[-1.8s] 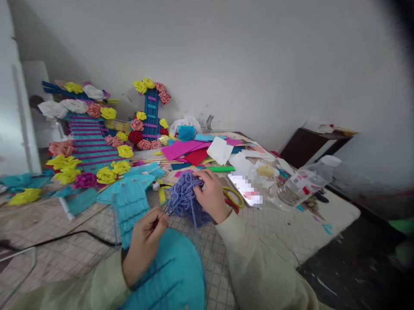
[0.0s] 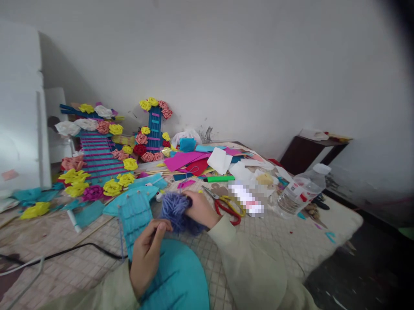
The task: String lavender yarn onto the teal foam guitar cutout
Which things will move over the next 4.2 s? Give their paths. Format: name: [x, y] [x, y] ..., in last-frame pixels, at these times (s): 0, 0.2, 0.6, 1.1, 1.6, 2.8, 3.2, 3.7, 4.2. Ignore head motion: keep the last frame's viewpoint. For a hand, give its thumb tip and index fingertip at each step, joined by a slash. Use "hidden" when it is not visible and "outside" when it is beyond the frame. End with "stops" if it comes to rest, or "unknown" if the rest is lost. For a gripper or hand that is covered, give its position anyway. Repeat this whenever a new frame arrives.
ball of lavender yarn: [177, 211] [198, 194] [198, 193] [204, 187] [182, 212] [184, 217] [192, 205] [180, 221] [193, 210]
left hand: [165, 225]/[170, 231] [161, 228]/[166, 238] [168, 236]/[170, 252] [185, 236]/[187, 248] [189, 234]/[190, 239] [180, 227]/[180, 240] [174, 226]/[169, 245] [172, 222]/[174, 233] [165, 229]/[158, 249]
right hand: [184, 208]/[180, 202] [204, 186]/[200, 185] [203, 187]/[202, 188] [207, 182]/[205, 180] [191, 214]/[189, 211] unknown

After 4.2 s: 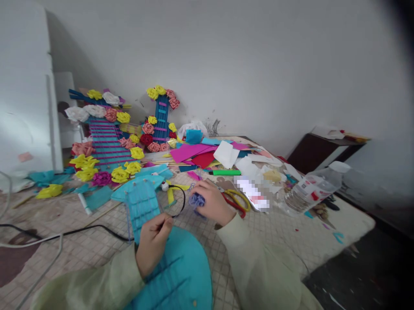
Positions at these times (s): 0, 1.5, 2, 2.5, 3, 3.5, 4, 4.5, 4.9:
ball of lavender yarn: [197, 201] [196, 196] [193, 201] [189, 207] [190, 217] [194, 199] [188, 211] [194, 204] [188, 204]
left hand: [170, 217]/[163, 236] [175, 220]/[179, 236] [173, 217]/[175, 234] [183, 217]/[181, 225] [184, 224]/[184, 228] [184, 216]/[179, 228] [182, 216]/[183, 221] [178, 214]/[173, 225] [175, 209]/[174, 216]
right hand: [197, 204]/[190, 198] [199, 193]/[196, 178] [194, 209]/[186, 198] [200, 196]/[193, 189] [190, 221]/[183, 211] [205, 191]/[201, 186] [187, 214]/[180, 197] [205, 192]/[198, 185] [198, 197]/[191, 191]

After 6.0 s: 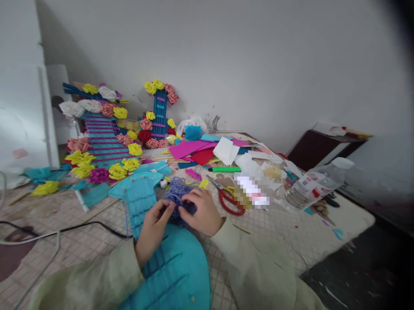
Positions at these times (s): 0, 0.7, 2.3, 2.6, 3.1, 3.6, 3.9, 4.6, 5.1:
ball of lavender yarn: [179, 200] [183, 194] [182, 208] [178, 202] [184, 196] [182, 198] [183, 202] [187, 204] [185, 207]
left hand: [176, 204]/[175, 210] [176, 209]/[176, 213] [178, 215]/[173, 225] [170, 204]/[171, 206] [175, 210]/[168, 208] [183, 220]/[186, 209] [182, 211]/[178, 201] [181, 210]/[177, 222] [180, 217]/[179, 217]
right hand: [182, 207]/[183, 205] [182, 203]/[185, 183] unknown

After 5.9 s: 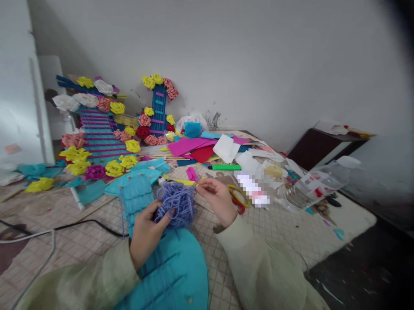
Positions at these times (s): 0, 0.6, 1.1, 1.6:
right hand: [197, 189]/[198, 185] [195, 197]/[195, 199] [193, 194]/[189, 189] [193, 196]/[193, 186]

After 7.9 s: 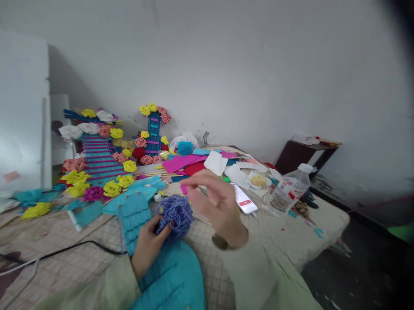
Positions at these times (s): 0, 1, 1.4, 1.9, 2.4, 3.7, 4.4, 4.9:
ball of lavender yarn: [175, 215] [180, 206] [186, 218] [187, 214] [180, 218] [181, 228] [176, 212] [181, 210]
left hand: [171, 219]/[170, 219] [171, 221]/[171, 217] [174, 226]/[174, 229] [175, 225]/[173, 231] [175, 223]/[174, 232] [173, 221]/[172, 228] [168, 222]/[165, 233] [172, 219]/[170, 225]
right hand: [191, 193]/[181, 187] [182, 199]/[184, 191] [199, 189]/[200, 181] [188, 208]/[185, 202] [194, 188]/[189, 182] [176, 214]/[169, 203] [182, 205]/[186, 203] [185, 201]/[182, 196]

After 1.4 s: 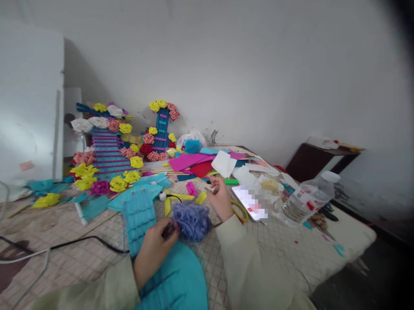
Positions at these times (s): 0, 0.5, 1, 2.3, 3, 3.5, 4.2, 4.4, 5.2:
ball of lavender yarn: [191, 221] [193, 218] [185, 222] [186, 233] [181, 214] [186, 213] [188, 227] [191, 207] [191, 229]
left hand: [178, 229]/[178, 232] [180, 228]/[178, 235] [179, 227]/[178, 236] [177, 224]/[176, 231] [173, 225]/[168, 237] [177, 222]/[175, 228] [180, 226]/[179, 216] [179, 225]/[177, 229] [179, 225]/[177, 232]
right hand: [206, 191]/[207, 182] [194, 211]/[191, 204] [201, 190]/[196, 183] [181, 217]/[174, 205] [188, 207]/[192, 206] [191, 203]/[188, 198] [191, 220]/[192, 217] [204, 199]/[199, 195] [185, 227]/[183, 220]

